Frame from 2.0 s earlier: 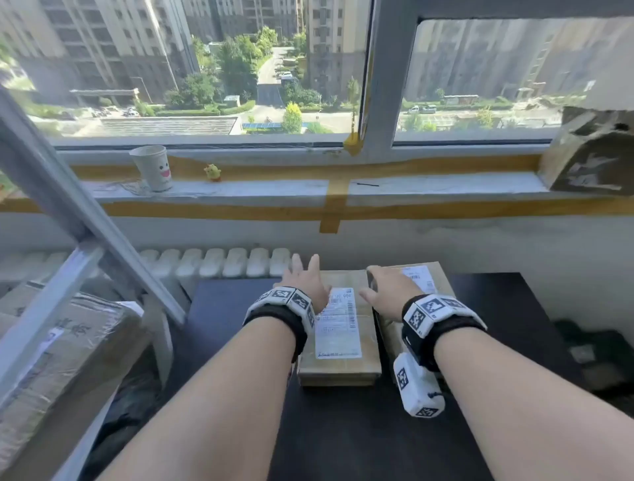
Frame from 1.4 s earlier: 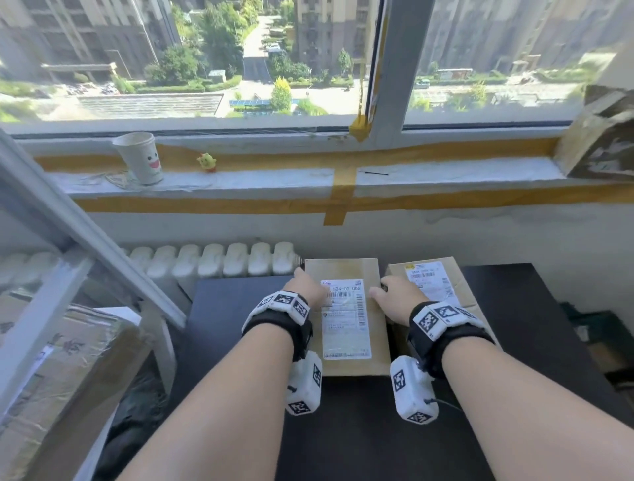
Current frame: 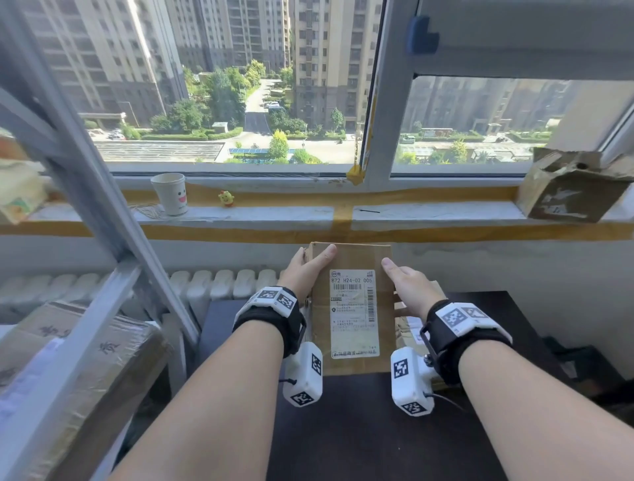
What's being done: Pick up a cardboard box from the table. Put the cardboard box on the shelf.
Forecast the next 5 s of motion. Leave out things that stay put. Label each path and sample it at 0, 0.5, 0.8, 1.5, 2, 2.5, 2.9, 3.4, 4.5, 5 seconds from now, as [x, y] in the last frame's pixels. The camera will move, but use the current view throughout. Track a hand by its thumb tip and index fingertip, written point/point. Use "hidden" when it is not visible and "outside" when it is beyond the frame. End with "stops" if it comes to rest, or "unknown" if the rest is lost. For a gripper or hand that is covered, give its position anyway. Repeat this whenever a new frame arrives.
cardboard box with long white label: [353, 308] outside outside hidden hidden hidden hidden hidden hidden hidden
left hand: [340, 242]/[316, 248] [333, 389]/[329, 393] outside unknown
right hand: [386, 259]/[383, 278] [409, 387]/[396, 400] outside unknown

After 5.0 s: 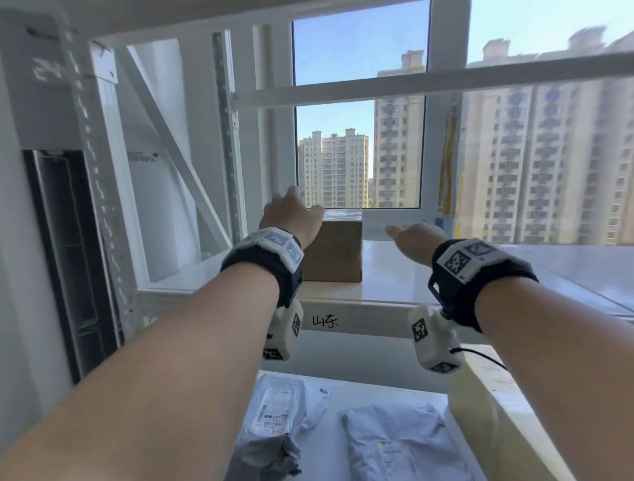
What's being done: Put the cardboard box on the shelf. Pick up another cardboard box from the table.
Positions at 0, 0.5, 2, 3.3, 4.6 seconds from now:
left hand: [317, 204]/[301, 195] [522, 294]/[516, 258] outside outside outside
right hand: [392, 224]/[399, 240] [592, 307]/[601, 292] unknown

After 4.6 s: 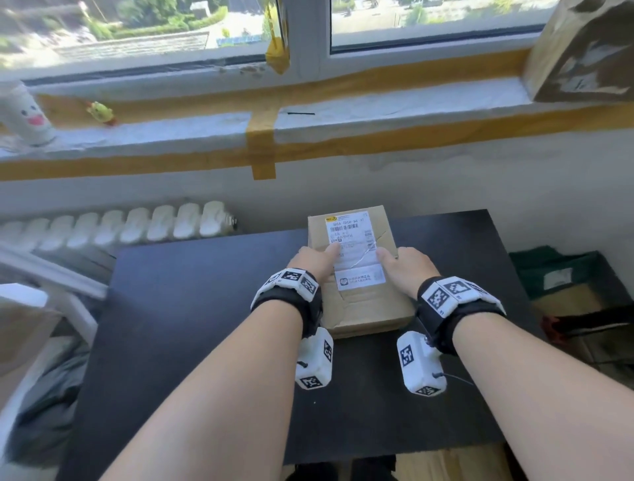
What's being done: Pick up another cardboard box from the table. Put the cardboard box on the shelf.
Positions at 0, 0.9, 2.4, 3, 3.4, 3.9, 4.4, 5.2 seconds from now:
cardboard box with yellow-marked label: [358, 270] [337, 242] outside outside hidden hidden hidden hidden
left hand: [337, 242]/[318, 258] [306, 181]/[277, 206] outside outside unknown
right hand: [380, 248]/[389, 267] [369, 194]/[380, 231] outside outside unknown

